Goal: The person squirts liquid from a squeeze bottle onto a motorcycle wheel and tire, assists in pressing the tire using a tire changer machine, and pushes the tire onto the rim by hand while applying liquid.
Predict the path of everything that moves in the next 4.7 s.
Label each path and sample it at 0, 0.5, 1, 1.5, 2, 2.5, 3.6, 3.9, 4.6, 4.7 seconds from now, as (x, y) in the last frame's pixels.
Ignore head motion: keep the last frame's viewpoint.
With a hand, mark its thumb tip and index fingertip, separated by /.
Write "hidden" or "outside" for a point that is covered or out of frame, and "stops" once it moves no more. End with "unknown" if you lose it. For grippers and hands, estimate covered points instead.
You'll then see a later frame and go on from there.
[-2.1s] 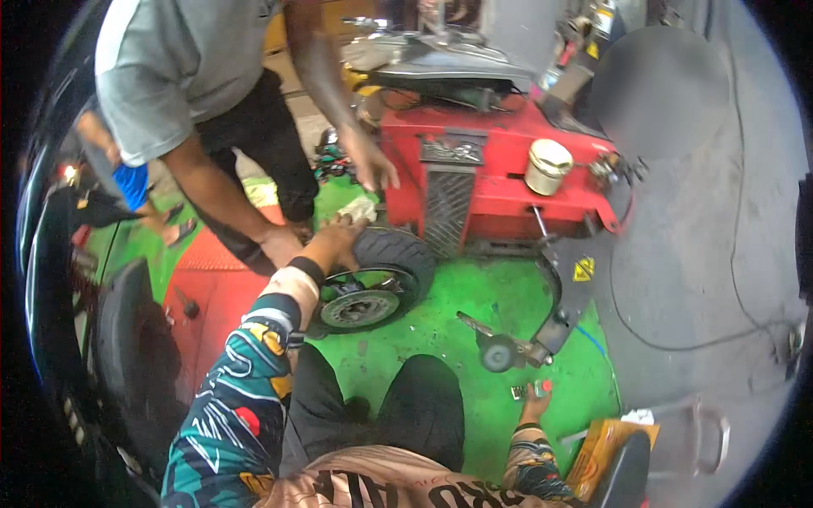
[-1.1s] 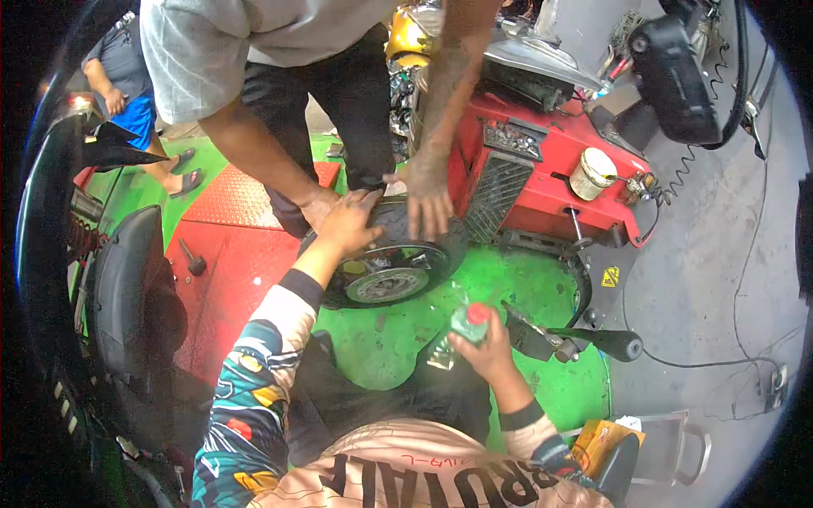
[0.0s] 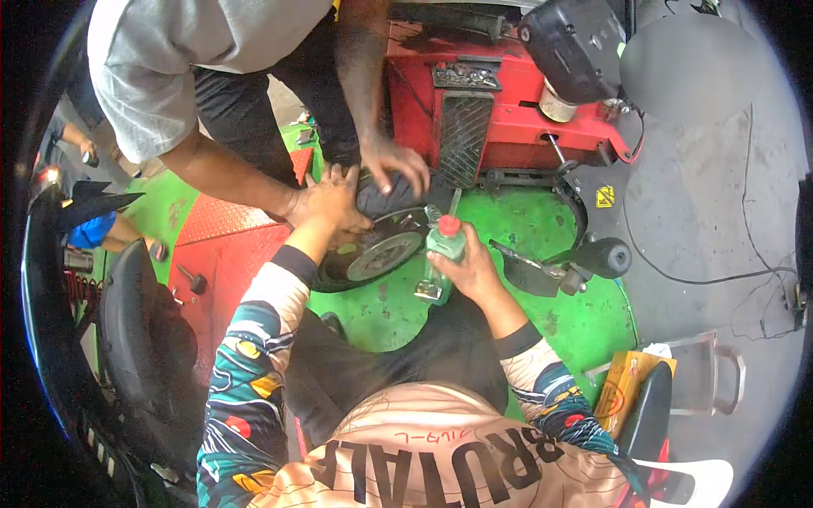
green squeeze bottle with red cap: (441, 257) (445, 261) (427, 266) (431, 269) (422, 265) (415, 268) (385, 323) (382, 328) stops
motorcycle wheel with black tire: (379, 237) (370, 222) (370, 231) (365, 234) (355, 230) (360, 234) (347, 250) (343, 231) (335, 226) (334, 228)
left hand: (361, 225)/(354, 163) (343, 202)/(335, 153) (349, 213)/(347, 165) (337, 220)/(331, 174) (327, 216)/(318, 167) (341, 215)/(323, 186) (328, 214)/(316, 170) (331, 215)/(319, 171) (324, 215)/(311, 168) (321, 209)/(309, 164)
right hand: (430, 256)/(451, 228) (434, 264)/(450, 238) (419, 269)/(432, 241) (423, 270)/(436, 244) (414, 270)/(429, 239) (407, 274)/(420, 246) (393, 332)/(378, 309) (394, 335)/(374, 313) (348, 194)/(318, 154) (350, 194)/(319, 157)

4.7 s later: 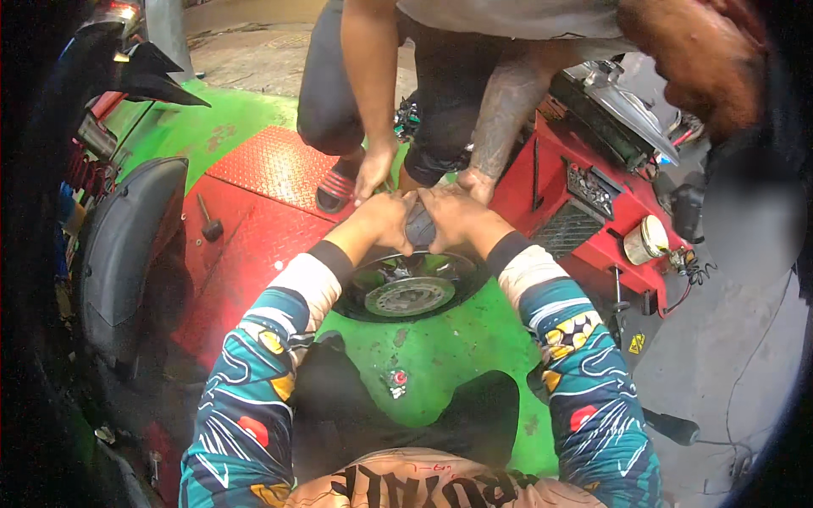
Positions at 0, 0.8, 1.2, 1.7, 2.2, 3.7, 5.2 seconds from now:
green squeeze bottle with red cap: (398, 382) (398, 382) (398, 382) (398, 382) (398, 382) (432, 328) (469, 275)
left hand: (405, 246)/(414, 192) (416, 244)/(424, 226) (416, 231)/(418, 222) (411, 220)/(419, 216) (408, 233)/(410, 219) (385, 239)/(379, 211) (390, 239)/(381, 218)
right hand: (441, 247)/(427, 191) (432, 246)/(430, 204) (432, 245)/(429, 202) (424, 237)/(425, 202) (425, 238)/(427, 191) (412, 351)/(424, 321) (471, 295)/(484, 275)

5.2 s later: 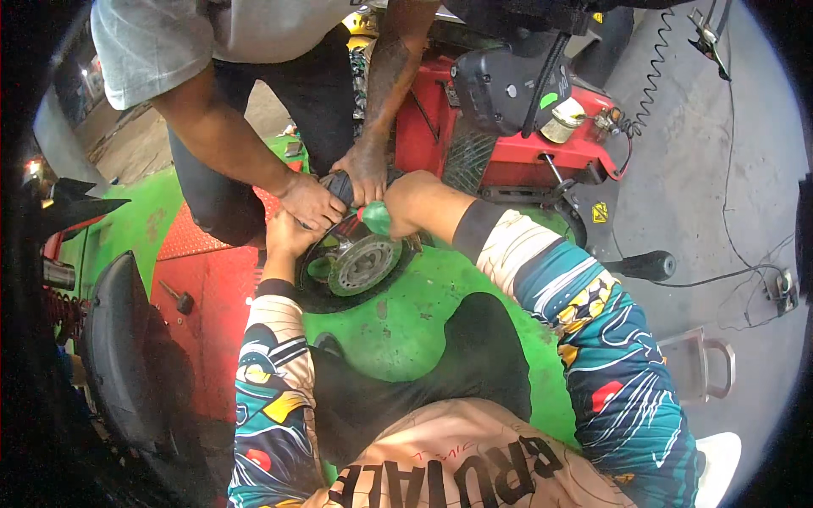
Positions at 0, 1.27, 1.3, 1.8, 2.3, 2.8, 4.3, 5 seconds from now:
green squeeze bottle with red cap: (380, 218) (392, 218) (392, 218) (391, 217) (410, 227) stops

